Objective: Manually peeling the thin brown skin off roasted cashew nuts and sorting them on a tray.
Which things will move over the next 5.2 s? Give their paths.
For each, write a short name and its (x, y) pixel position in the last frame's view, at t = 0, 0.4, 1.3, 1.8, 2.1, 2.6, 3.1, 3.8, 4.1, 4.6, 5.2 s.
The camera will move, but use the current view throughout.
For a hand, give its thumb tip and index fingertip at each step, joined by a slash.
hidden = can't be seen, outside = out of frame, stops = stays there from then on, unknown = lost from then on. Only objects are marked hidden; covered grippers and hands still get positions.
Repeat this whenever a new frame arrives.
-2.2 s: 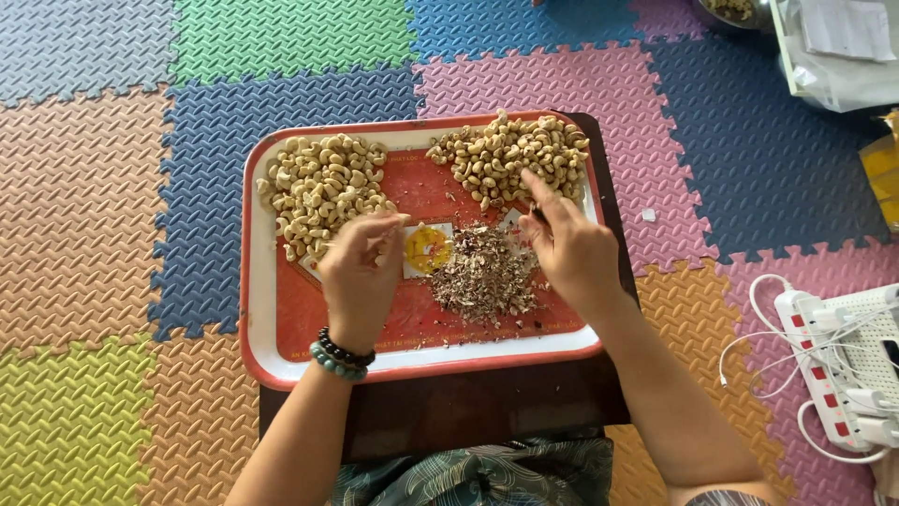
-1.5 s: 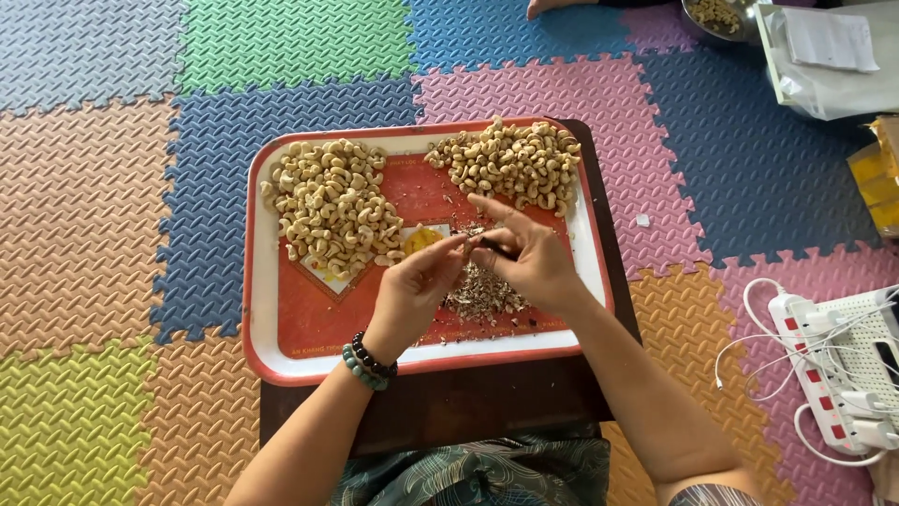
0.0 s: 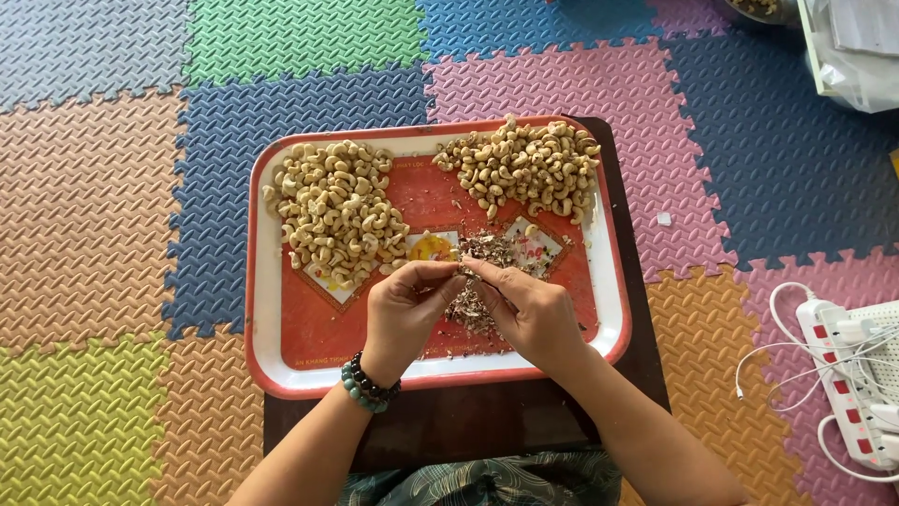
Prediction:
small dark-handled peeling knife: (480, 278) (493, 282) (504, 293) stops
left hand: (464, 284)/(458, 270) (460, 281)/(458, 265) (455, 276)/(461, 251) (461, 282)/(465, 261) (459, 281)/(467, 267) (453, 277)/(457, 253) (454, 275)/(456, 253) (462, 283)/(460, 260) stops

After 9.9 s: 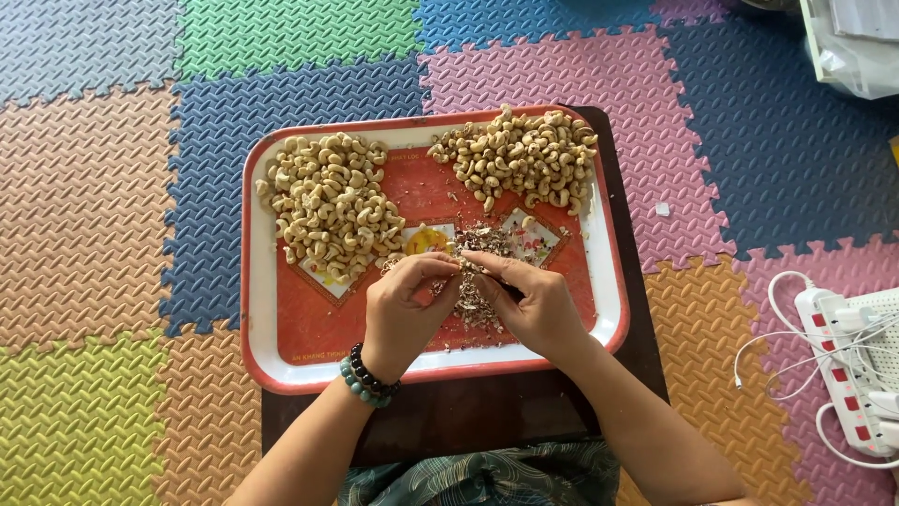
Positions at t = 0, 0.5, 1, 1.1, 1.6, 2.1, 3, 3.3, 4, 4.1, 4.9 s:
small dark-handled peeling knife: (501, 285) (508, 282) (501, 287) (501, 288) (502, 287) (504, 287) (505, 282) (566, 213) (505, 261) (501, 266) (497, 281)
cashew nut: (527, 222) (527, 222) (527, 222) (527, 222) (527, 222) (527, 222) (527, 222) (527, 222) (477, 259) (472, 262) (461, 259)
left hand: (457, 275)/(452, 270) (462, 281)/(458, 272) (460, 279)/(453, 267) (459, 279)/(451, 266) (457, 281)/(454, 264) (459, 281)/(445, 245) (457, 274)/(448, 263) (383, 233)/(386, 223) (471, 278)/(469, 242) (468, 281)/(468, 250) (458, 270)/(460, 250)
right hand: (473, 276)/(461, 255) (478, 268)/(465, 251) (470, 282)/(459, 256) (469, 281)/(458, 256) (473, 282)/(460, 264) (476, 277)/(463, 268) (472, 280)/(463, 258) (546, 218)/(565, 168) (482, 270)/(476, 222) (472, 276)/(470, 226) (469, 273)/(457, 251)

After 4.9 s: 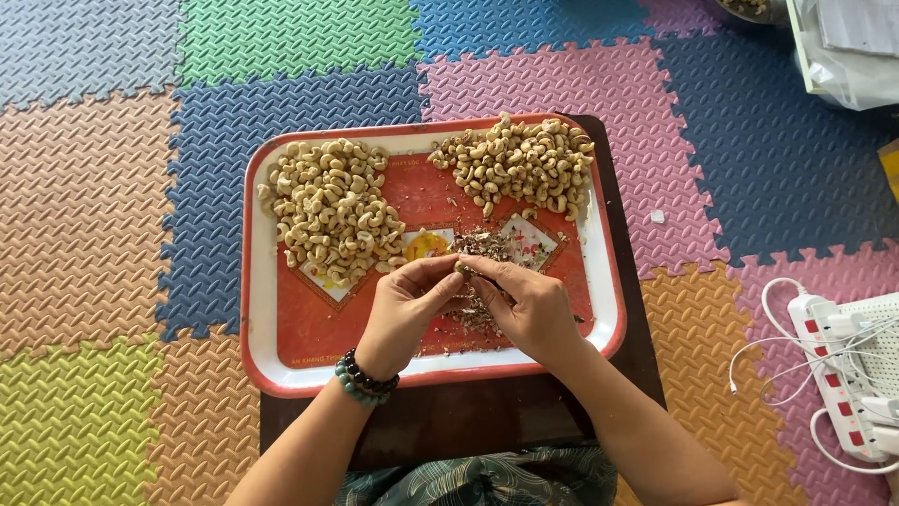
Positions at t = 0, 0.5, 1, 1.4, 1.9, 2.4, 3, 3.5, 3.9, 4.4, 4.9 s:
small dark-handled peeling knife: (496, 288) (498, 288) (510, 285) (508, 286) (535, 214) (494, 275) (498, 287) stops
left hand: (457, 276)/(459, 257) (453, 271)/(461, 258) (460, 279)/(451, 262) (464, 278)/(455, 264) (413, 248)/(418, 228) (461, 279)/(462, 248) (451, 275)/(451, 252) (455, 280)/(452, 258) stops
right hand: (469, 279)/(457, 258) (474, 276)/(459, 257) (481, 280)/(469, 259) (479, 282)/(467, 264) (530, 220)/(524, 176) (471, 282)/(467, 237) (465, 282)/(459, 256) (469, 277)/(455, 254) (464, 282)/(453, 252) (470, 273)/(455, 255) (465, 278)/(455, 255)

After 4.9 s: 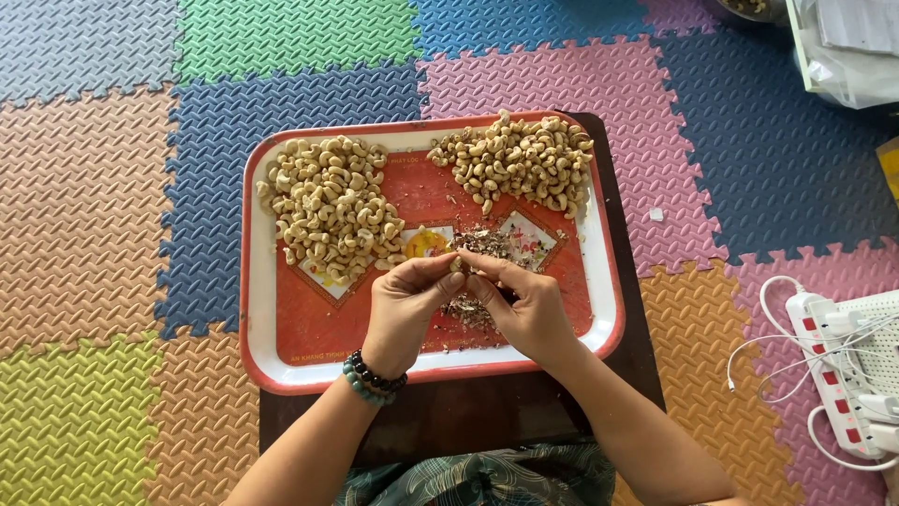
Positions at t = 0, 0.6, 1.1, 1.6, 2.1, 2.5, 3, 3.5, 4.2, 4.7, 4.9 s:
left hand: (458, 278)/(454, 257) (457, 278)/(451, 256) (440, 259)/(450, 252) (441, 264)/(448, 251) (445, 265)/(454, 255) (448, 269)/(454, 261) (438, 263)/(446, 252) (439, 261)/(448, 250) (455, 277)/(457, 254) stops
right hand: (466, 276)/(456, 252) (469, 272)/(456, 251) (474, 278)/(462, 256) (473, 281)/(461, 259) (469, 284)/(455, 269) (468, 287)/(454, 275) (463, 278)/(451, 265) (470, 273)/(460, 252) (472, 284)/(462, 256) stops

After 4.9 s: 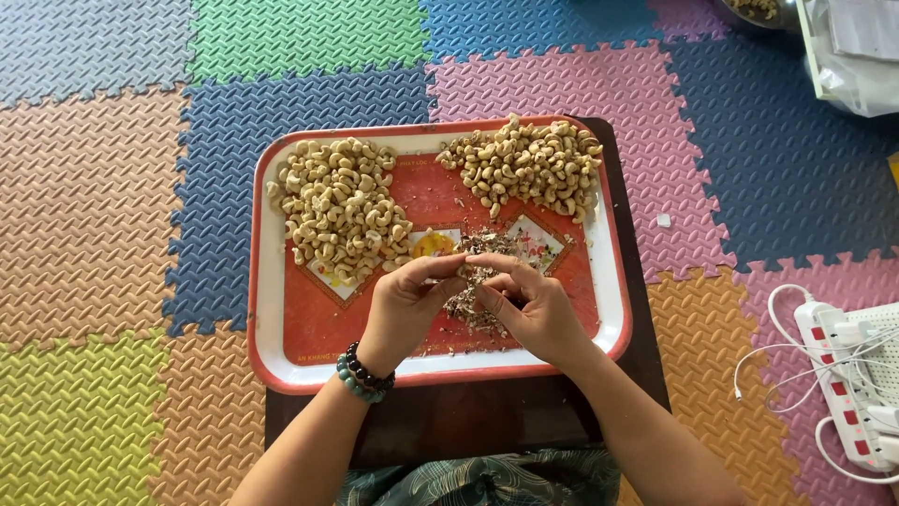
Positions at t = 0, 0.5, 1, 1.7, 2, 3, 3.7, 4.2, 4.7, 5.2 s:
small dark-handled peeling knife: (510, 294) (510, 296) (511, 295) (511, 289) (508, 293) (509, 296) (522, 285) (566, 263) (577, 260) (565, 257)
left hand: (462, 284)/(463, 257) (465, 286)/(467, 263) (462, 286)/(466, 264) (457, 268)/(464, 259) (447, 263)/(456, 251) (454, 270)/(463, 253) (453, 270)/(459, 254) (383, 227)/(390, 210) (471, 204)/(482, 204) (483, 213)/(490, 201)
right hand: (477, 291)/(469, 261) (474, 287)/(468, 261) (476, 287)/(469, 264) (479, 280)/(468, 259) (479, 287)/(465, 265) (476, 289)/(468, 265) (491, 272)/(479, 253) (544, 247)/(542, 217) (556, 240)/(551, 212) (539, 244)/(532, 226)

